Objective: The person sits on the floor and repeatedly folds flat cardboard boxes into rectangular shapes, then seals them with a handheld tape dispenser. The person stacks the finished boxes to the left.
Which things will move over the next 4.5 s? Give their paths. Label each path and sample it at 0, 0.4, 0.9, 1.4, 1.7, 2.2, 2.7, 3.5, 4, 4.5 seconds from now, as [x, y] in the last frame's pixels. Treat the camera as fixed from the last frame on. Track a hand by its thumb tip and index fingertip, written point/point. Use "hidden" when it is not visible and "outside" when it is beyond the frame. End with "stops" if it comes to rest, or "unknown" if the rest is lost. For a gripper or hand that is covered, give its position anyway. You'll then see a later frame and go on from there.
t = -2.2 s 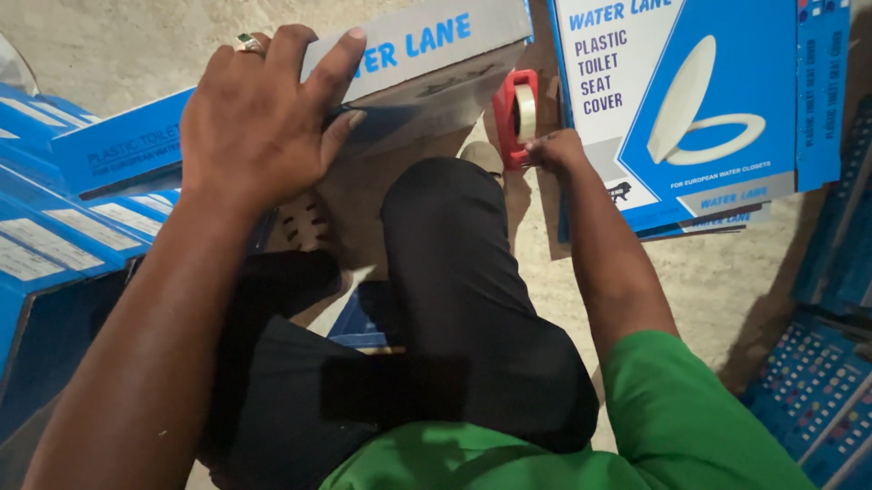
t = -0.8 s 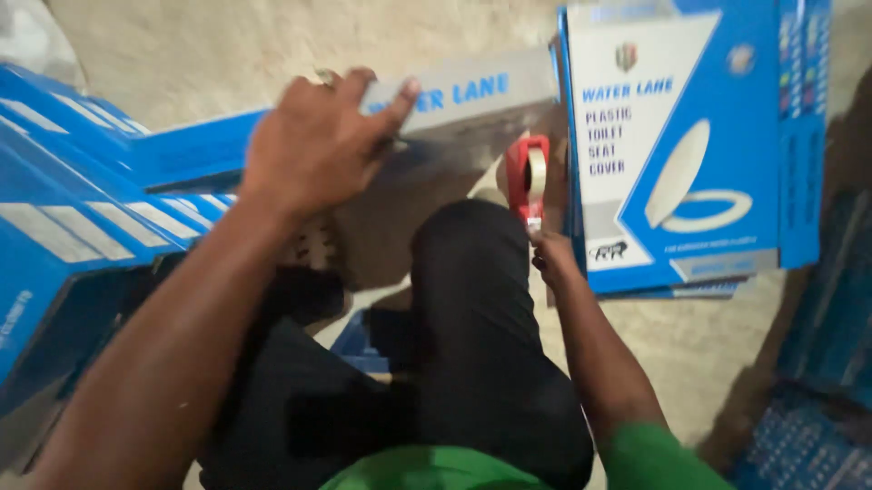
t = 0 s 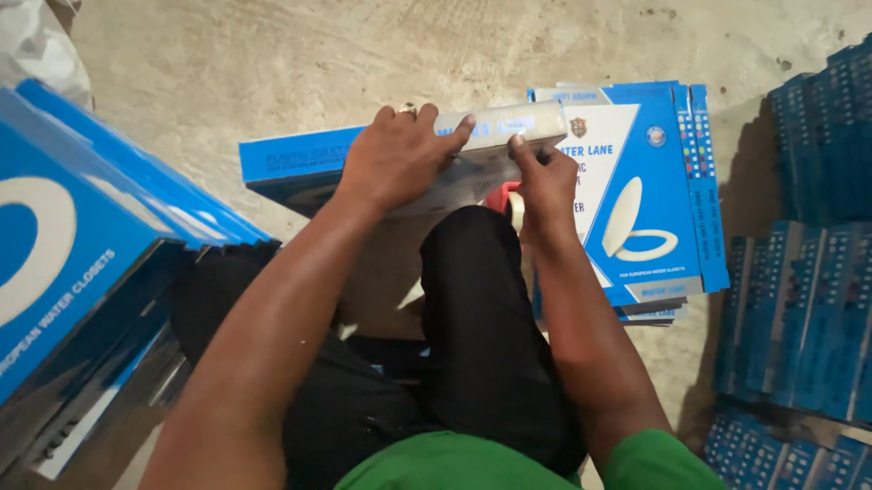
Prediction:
blue and white cardboard box: [409, 170] [408, 170] [410, 170] [427, 161] [436, 151] [430, 129] [434, 136] [422, 142] [399, 150] [443, 135]
left hand: [446, 156]/[468, 121] [444, 164]/[468, 126] [444, 166]/[468, 128] [445, 173]/[456, 116] [370, 177]/[374, 124] [341, 162]/[344, 134] [335, 164]/[348, 135] [327, 167]/[337, 141] [310, 174]/[314, 152] [367, 170]/[358, 141]
right hand: [516, 139]/[510, 149] [503, 157]/[566, 112] [517, 124]/[542, 109] [534, 141]/[539, 77] [572, 172]/[597, 147] [521, 240]/[531, 237] [533, 234]/[537, 240] [542, 240]/[542, 243] [539, 250]/[540, 252] [556, 206]/[549, 212]

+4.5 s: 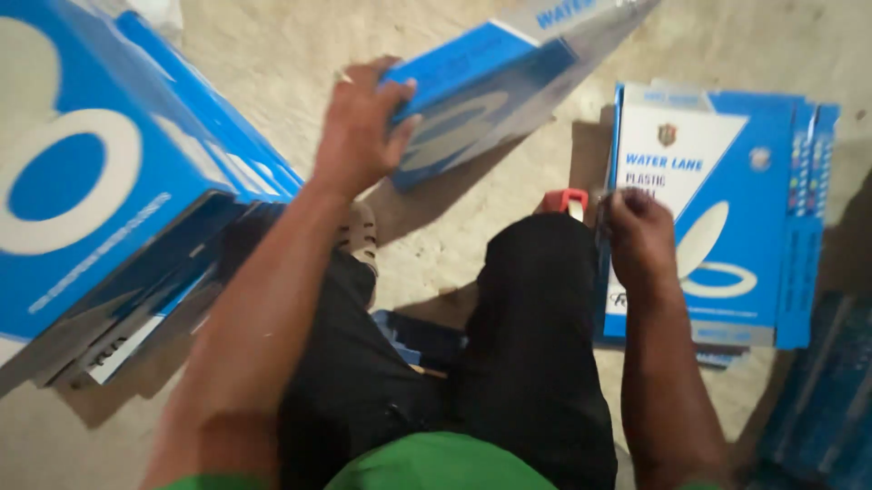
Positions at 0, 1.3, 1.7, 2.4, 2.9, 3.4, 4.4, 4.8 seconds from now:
blue and white cardboard box: [497, 95] [470, 103] [477, 106] [502, 121] [476, 138] [453, 64] outside [48, 170]
left hand: [411, 122]/[407, 88] [420, 124]/[400, 94] [423, 139]/[396, 91] [419, 148]/[402, 88] [410, 149]/[406, 97] [397, 82]/[356, 30] [53, 281]/[135, 251] [272, 236]/[256, 226]
right hand: [605, 198]/[596, 203] [472, 104]/[524, 56] [441, 44]/[471, 42] [442, 134]/[446, 79] [465, 200]/[502, 117] [536, 247]/[549, 225] [517, 261]/[532, 230] [640, 261]/[703, 255]

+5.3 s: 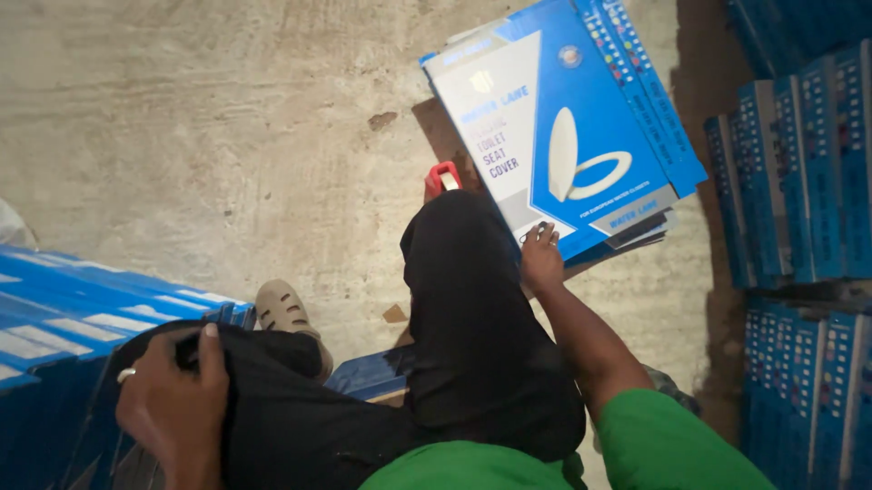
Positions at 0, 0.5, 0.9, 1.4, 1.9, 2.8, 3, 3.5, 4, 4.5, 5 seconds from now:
blue and white cardboard box: [561, 133] [642, 64] outside [432, 47] [391, 179] [335, 213] [344, 214] [344, 205] [360, 203] [355, 187] [324, 201]
left hand: [210, 328]/[193, 351] [222, 322]/[203, 328] [236, 327]/[205, 314] [267, 301]/[129, 299] [269, 221]/[262, 210] [184, 268]/[112, 266] [204, 254]/[114, 273] [239, 239]/[126, 259] [237, 256]/[175, 236] [215, 261]/[178, 245] [189, 266]/[96, 264]
right hand: [529, 249]/[538, 225] [729, 166]/[729, 137] [721, 159]/[740, 118] [662, 87]/[688, 48] [288, 239]/[228, 211] [271, 233]/[233, 218] [245, 226]/[222, 221] [232, 229]/[225, 232] [249, 243]/[214, 212] [460, 134]/[460, 76] [425, 143]/[434, 99]

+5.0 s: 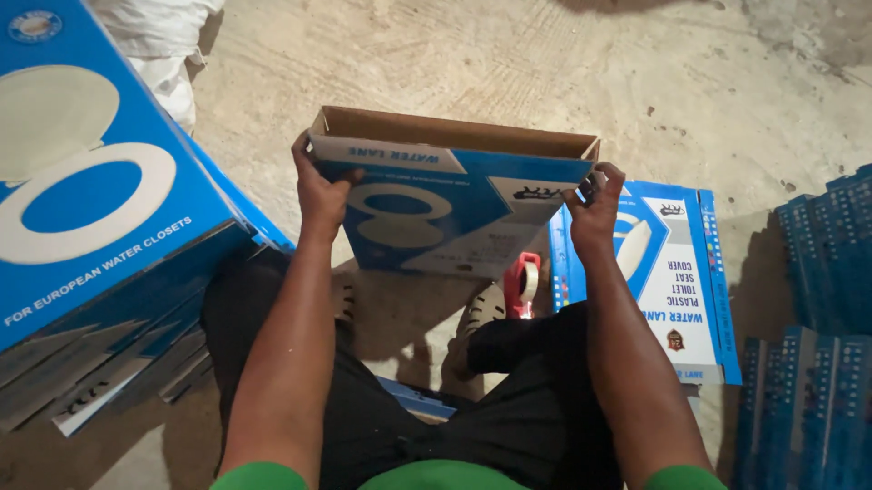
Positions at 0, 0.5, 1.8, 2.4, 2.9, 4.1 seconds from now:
blue and white cardboard box: [452, 197] [463, 207] [463, 220] [481, 209] [453, 214] [469, 197]
left hand: [362, 173]/[316, 133] [365, 158]/[345, 146] [444, 205]/[435, 140] [453, 201]/[459, 155] [468, 220]/[487, 158] [504, 184]/[507, 164]
right hand: [566, 195]/[595, 169] [578, 181]/[588, 175] [495, 193]/[490, 177] [497, 204]/[493, 167] [531, 218]/[582, 159] [548, 291]/[555, 291]

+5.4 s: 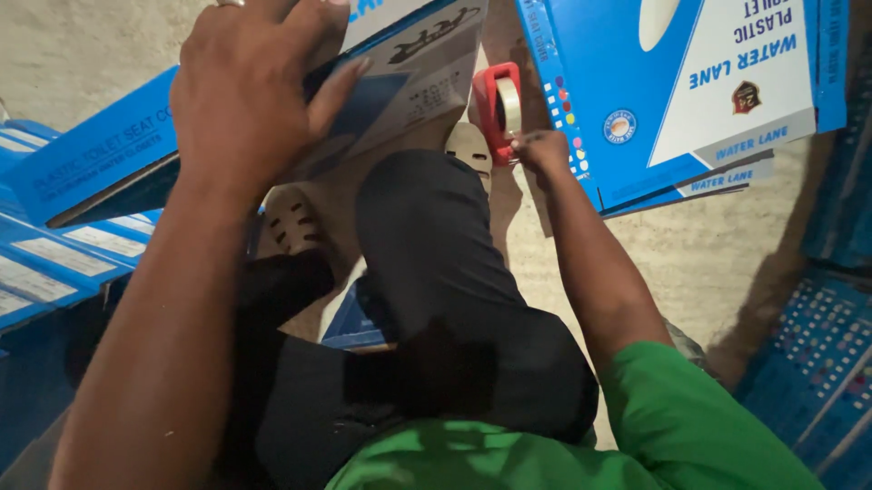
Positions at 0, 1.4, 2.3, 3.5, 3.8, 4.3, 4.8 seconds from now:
blue and white cardboard box: [293, 116] [284, 108] [276, 141] [288, 135] [290, 129] [339, 101] [278, 31]
left hand: [346, 72]/[327, 29] [333, 63]/[299, 40] [359, 76]/[381, 35] [369, 86]/[385, 39] [375, 89]/[386, 39] [276, 171]/[257, 61] [163, 114]/[114, 49]
right hand: [513, 143]/[519, 145] [518, 172]/[521, 174] [460, 33]/[462, 53] [445, 75]/outside outside [496, 32]/outside [510, 159]/[520, 148]

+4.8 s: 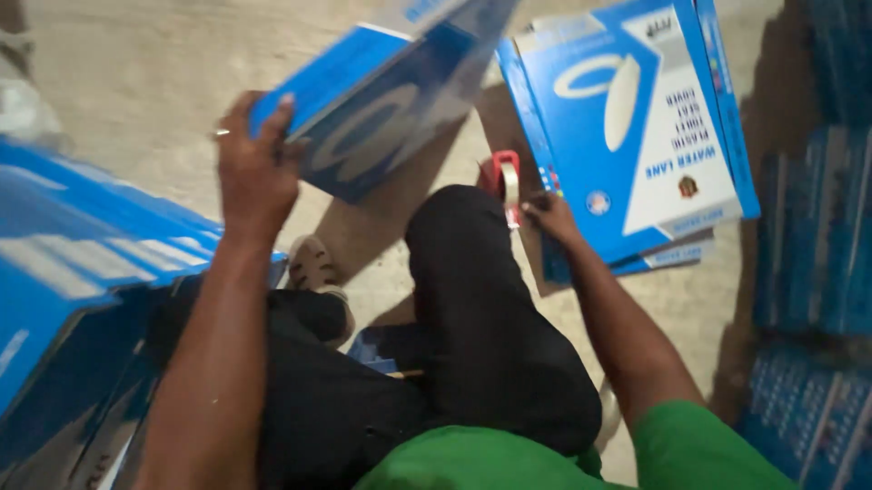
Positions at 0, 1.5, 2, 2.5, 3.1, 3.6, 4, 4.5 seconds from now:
blue and white cardboard box: [388, 95] [364, 100] [348, 100] [340, 104] [331, 103] [407, 69] [378, 71] [384, 64]
left hand: [300, 145]/[291, 101] [291, 124]/[281, 104] [264, 132]/[259, 104] [264, 134]/[247, 102] [269, 123]/[255, 95] [330, 116]/[318, 86] stops
right hand: [520, 199]/[527, 191] [519, 186]/[521, 189] [522, 192]/[525, 196] [525, 196]/[525, 198] [519, 216]/[523, 212] [436, 110]/[438, 118] [354, 86]/[365, 97] [345, 78]/[367, 92]

